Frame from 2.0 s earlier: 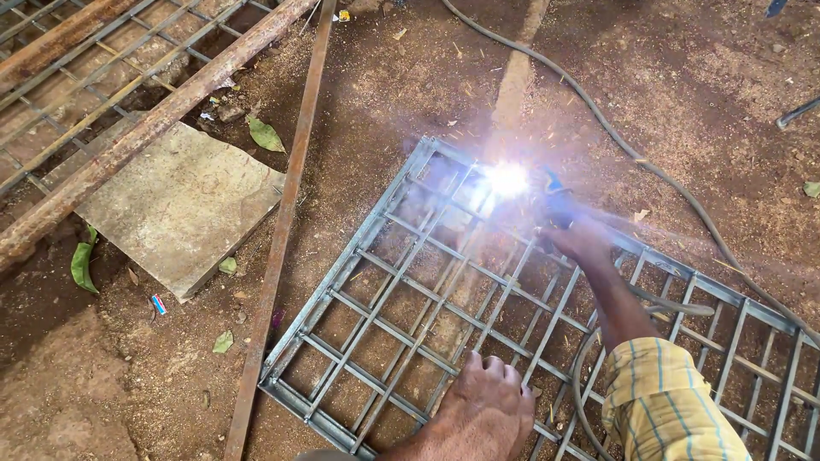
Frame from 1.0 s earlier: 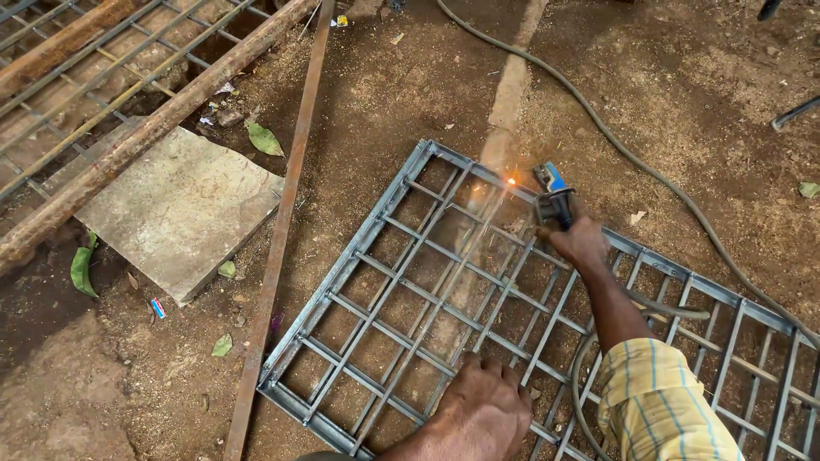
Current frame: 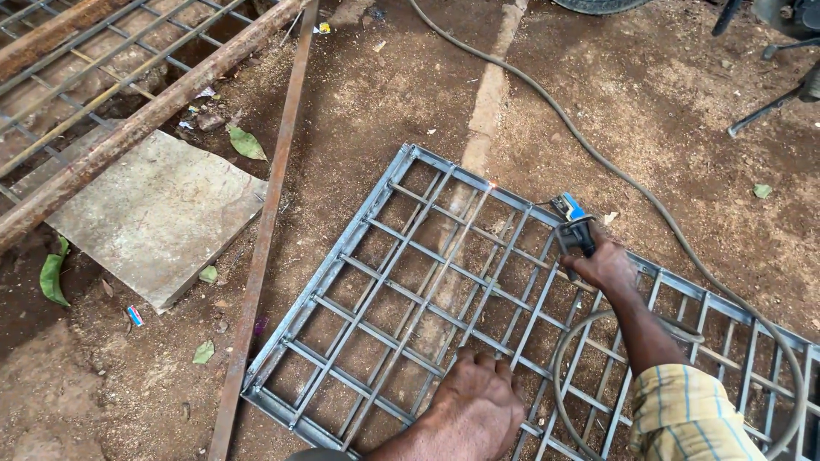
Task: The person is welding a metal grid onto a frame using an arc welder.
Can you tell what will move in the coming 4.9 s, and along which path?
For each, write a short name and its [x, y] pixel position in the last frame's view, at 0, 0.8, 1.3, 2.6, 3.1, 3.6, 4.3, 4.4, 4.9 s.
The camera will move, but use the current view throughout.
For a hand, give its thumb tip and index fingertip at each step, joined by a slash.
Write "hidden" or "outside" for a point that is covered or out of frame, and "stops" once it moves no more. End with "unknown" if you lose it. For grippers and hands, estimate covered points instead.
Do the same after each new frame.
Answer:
blue and black welding electrode holder: [574, 224] [570, 228] [571, 227] [568, 225] [568, 224] [599, 229] [612, 248] stops
right hand: [564, 262]/[599, 222] [557, 262]/[573, 234] [557, 260]/[577, 232] [551, 258]/[572, 225] [552, 261]/[581, 222] [585, 269]/[623, 226] [597, 287]/[640, 247] [596, 286]/[639, 248] [593, 284]/[605, 270]

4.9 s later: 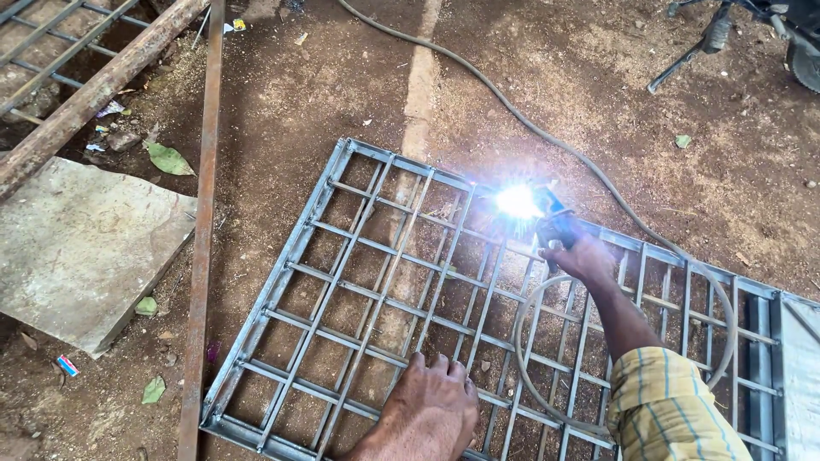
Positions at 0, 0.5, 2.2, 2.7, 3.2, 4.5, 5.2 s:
blue and black welding electrode holder: [553, 219] [553, 220] [554, 221] [589, 223] [587, 236] stops
left hand: [445, 438]/[456, 401] [458, 435]/[450, 403] [453, 450]/[449, 418] [366, 449]/[418, 364] [462, 417]/[475, 384] [449, 403]/[439, 388] [448, 399]/[446, 387]
right hand: [541, 255]/[551, 239] [542, 255]/[553, 228] [539, 256]/[547, 234] [572, 256]/[611, 222] [573, 268]/[612, 236] [573, 266]/[595, 238] [572, 266]/[599, 236]

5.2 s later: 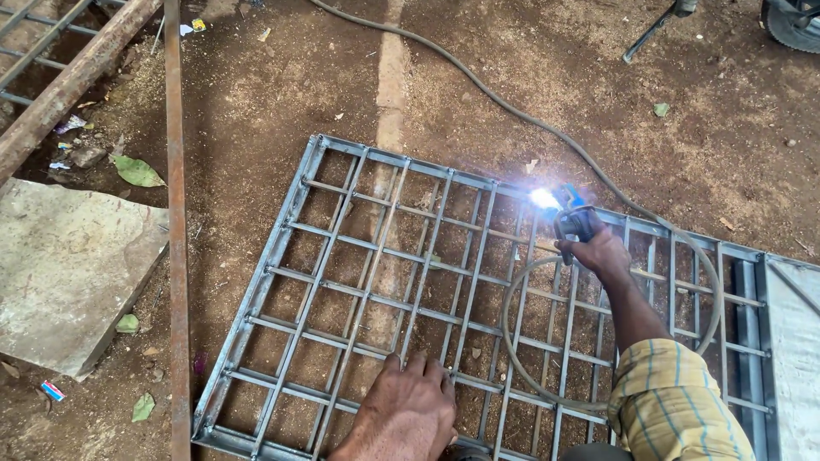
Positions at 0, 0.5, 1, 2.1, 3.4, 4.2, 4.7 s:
blue and black welding electrode holder: [573, 214] [572, 213] [581, 212] [610, 235] stops
left hand: [444, 390]/[442, 378] [426, 431]/[427, 393] [428, 414]/[425, 388] outside/[410, 404] outside/[406, 403] outside/[404, 407] [429, 457]/[409, 399]
right hand: [559, 249]/[584, 217] [558, 247]/[570, 217] [566, 243]/[583, 213] [591, 265]/[615, 245] [590, 260]/[609, 242] [591, 263]/[623, 239] [590, 258]/[606, 238]

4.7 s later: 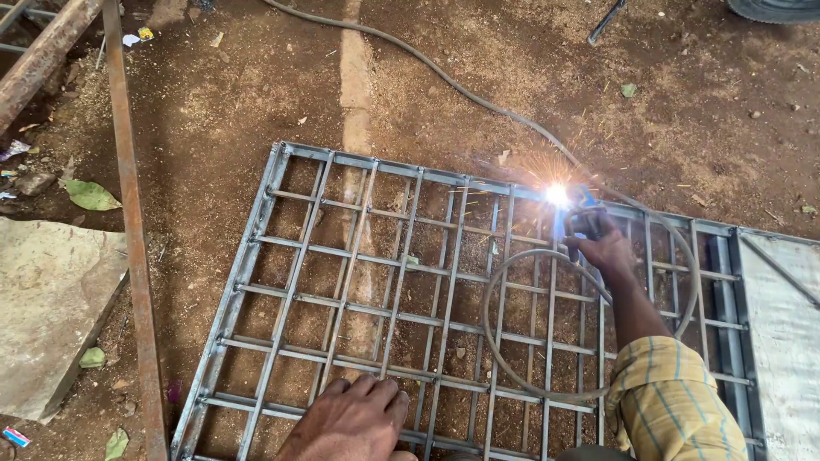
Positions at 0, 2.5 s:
blue and black welding electrode holder: [584, 215] outside
left hand: [414, 458]/[392, 401] [500, 437]/[495, 413]
right hand: [564, 243]/[579, 222] outside

